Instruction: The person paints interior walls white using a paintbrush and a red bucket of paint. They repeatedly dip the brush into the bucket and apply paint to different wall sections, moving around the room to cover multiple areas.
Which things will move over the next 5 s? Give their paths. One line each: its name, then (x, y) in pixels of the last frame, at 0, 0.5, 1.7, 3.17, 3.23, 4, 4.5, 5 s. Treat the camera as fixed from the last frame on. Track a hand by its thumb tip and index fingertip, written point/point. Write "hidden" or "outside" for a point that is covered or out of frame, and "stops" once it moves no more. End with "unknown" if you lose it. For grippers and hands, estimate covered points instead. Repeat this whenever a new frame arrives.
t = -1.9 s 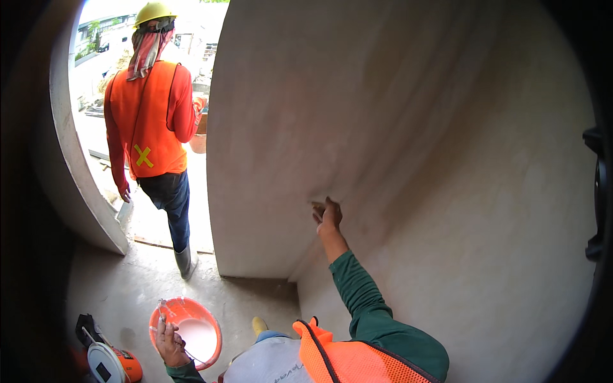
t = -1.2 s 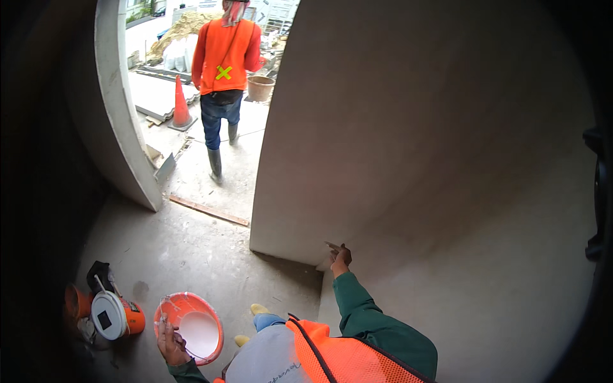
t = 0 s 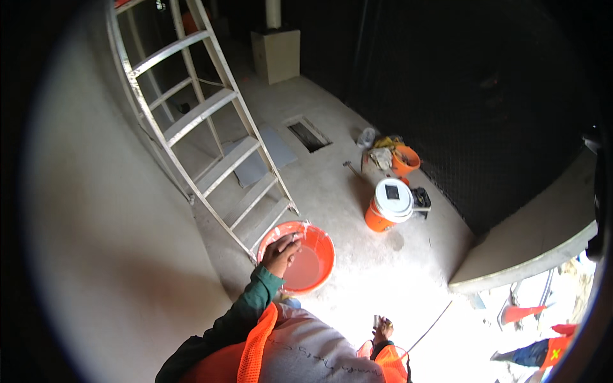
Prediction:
red paint bucket: (297, 258) (297, 244) (359, 259) (344, 228) (344, 227) (345, 235) (346, 233) (355, 243)
wooden-handled paintbrush: (378, 323) (377, 326) hidden (381, 259) (381, 259) (388, 272) (390, 272) (391, 310)
left hand: (298, 243)/(302, 237) (295, 233)/(295, 233) (367, 235)/(365, 237) (376, 229)/(375, 225) (374, 228)/(374, 224) (376, 234)/(375, 231) (376, 234)/(375, 231) (375, 255)/(376, 251)
right hand: (384, 317)/(382, 319) (390, 322)/(382, 326) (345, 254)/(349, 246) (403, 264)/(397, 262) (402, 268)/(396, 265) (406, 283)/(397, 283) (405, 288)/(397, 288) (403, 332)/(396, 329)

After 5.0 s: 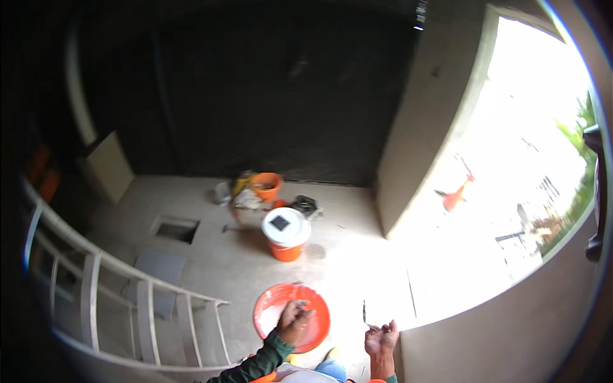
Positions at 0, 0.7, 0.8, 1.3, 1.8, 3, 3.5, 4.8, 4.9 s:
red paint bucket: (291, 318) (404, 298) (418, 293) hidden hidden hidden hidden (434, 290) (433, 290)
left hand: (318, 312)/(314, 306) (394, 284)/(393, 287) (402, 284)/(402, 287) (415, 282)/(414, 282) (411, 279)/(410, 279) (422, 276)/(426, 276) stops

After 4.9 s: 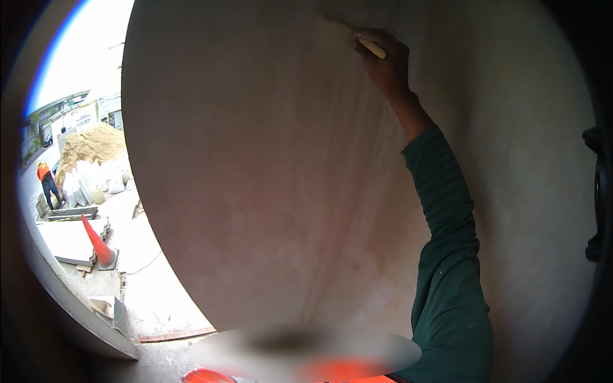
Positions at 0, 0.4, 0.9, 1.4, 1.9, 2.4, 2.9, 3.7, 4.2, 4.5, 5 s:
red paint bucket: (208, 377) (213, 381) outside outside outside outside outside outside outside outside outside
wooden-handled paintbrush: (354, 34) (323, 184) (317, 247) (348, 380) (292, 367) (246, 348) outside hidden hidden outside outside
right hand: (352, 58)/(354, 52) (337, 192)/(335, 186) (326, 262)/(322, 259) (344, 380)/(346, 378) (330, 379)/(335, 378) (233, 345)/(237, 340) outside unknown

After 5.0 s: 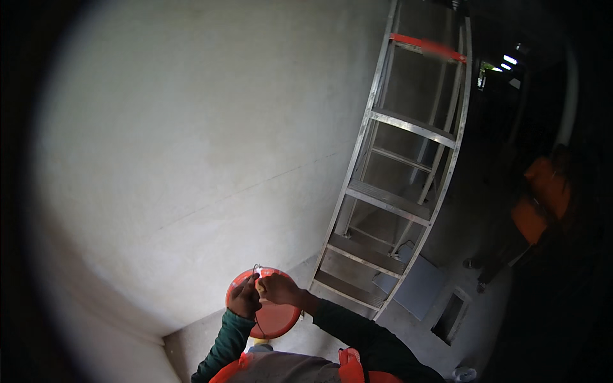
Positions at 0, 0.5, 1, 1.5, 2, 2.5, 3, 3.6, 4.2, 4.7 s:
red paint bucket: (264, 304) (306, 317) (434, 339) (471, 302) (468, 248) (455, 222) (448, 207) (451, 165) (444, 158) (450, 148)
wooden-handled paintbrush: (262, 286) (325, 307) (441, 359) (477, 335) (503, 275) (486, 244) (483, 201) (459, 144) (452, 136) (468, 95)
left hand: (258, 295)/(259, 273) (310, 298)/(316, 292) (434, 321)/(439, 319) (476, 292)/(478, 294) (469, 239)/(468, 239) (451, 212)/(449, 208) (443, 196)/(442, 196) (445, 159)/(446, 154) (439, 148)/(435, 149) (446, 141)/(443, 142)
right hand: (259, 291)/(263, 288) (317, 311)/(323, 309) (453, 374)/(444, 371) (478, 342)/(478, 338) (508, 284)/(506, 282) (494, 250)/(490, 247) (488, 202)/(487, 202) (461, 145)/(460, 145) (455, 136)/(454, 137) (470, 95)/(469, 94)

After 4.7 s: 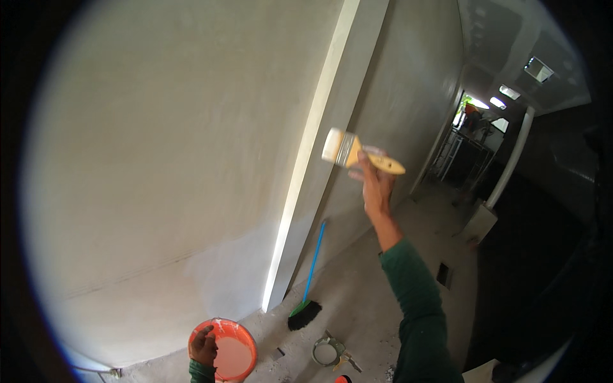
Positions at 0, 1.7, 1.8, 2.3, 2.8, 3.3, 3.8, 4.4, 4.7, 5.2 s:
red paint bucket: (224, 350) (216, 318) (216, 317) (214, 316) (214, 316) (212, 314) (213, 316) (214, 318) (218, 309) (213, 316)
wooden-handled paintbrush: (357, 154) (289, 201) (285, 214) (296, 213) (306, 192) (280, 253) (281, 258) (292, 227) (334, 77) (286, 220)
left hand: (214, 332)/(215, 325) (221, 311)/(223, 307) (221, 311)/(223, 307) (213, 311)/(215, 307) (215, 311)/(217, 307) (212, 309)/(214, 305) (214, 312)/(215, 309) (215, 311)/(217, 306) stops
right hand: (363, 153)/(365, 149) (292, 191)/(290, 183) (289, 201)/(286, 193) (301, 209)/(299, 205) (310, 198)/(305, 193) (278, 255)/(278, 251) (276, 263)/(281, 258) (290, 230)/(292, 226) (331, 78)/(337, 70) (277, 224)/(280, 219)

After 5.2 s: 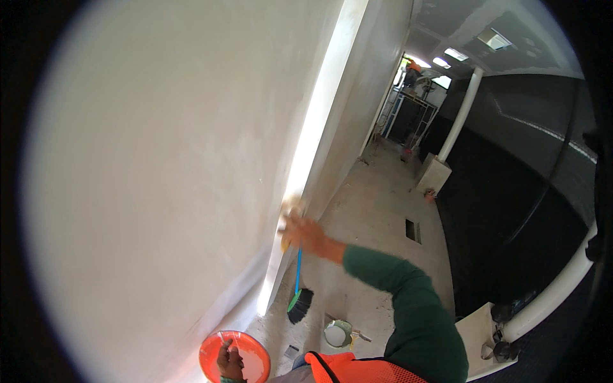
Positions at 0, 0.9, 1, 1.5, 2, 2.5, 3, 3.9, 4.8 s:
red paint bucket: (235, 359) (277, 334) (275, 335) (257, 337) (271, 331) (267, 310) (163, 355) hidden hidden
wooden-handled paintbrush: (290, 217) (309, 277) (331, 272) (377, 286) (270, 310) (262, 307) (175, 344) outside hidden
left hand: (231, 347)/(230, 340) (253, 333)/(237, 333) (250, 336)/(235, 335) (238, 334)/(239, 333) (255, 330)/(255, 322) (242, 313)/(244, 307) (154, 343)/(156, 336) unknown
right hand: (281, 224)/(281, 218) (309, 279)/(307, 276) (329, 277)/(329, 274) (376, 282)/(379, 284) (269, 318)/(272, 317) (264, 310)/(264, 309) (174, 342)/(172, 340) (172, 368)/(174, 380) unknown

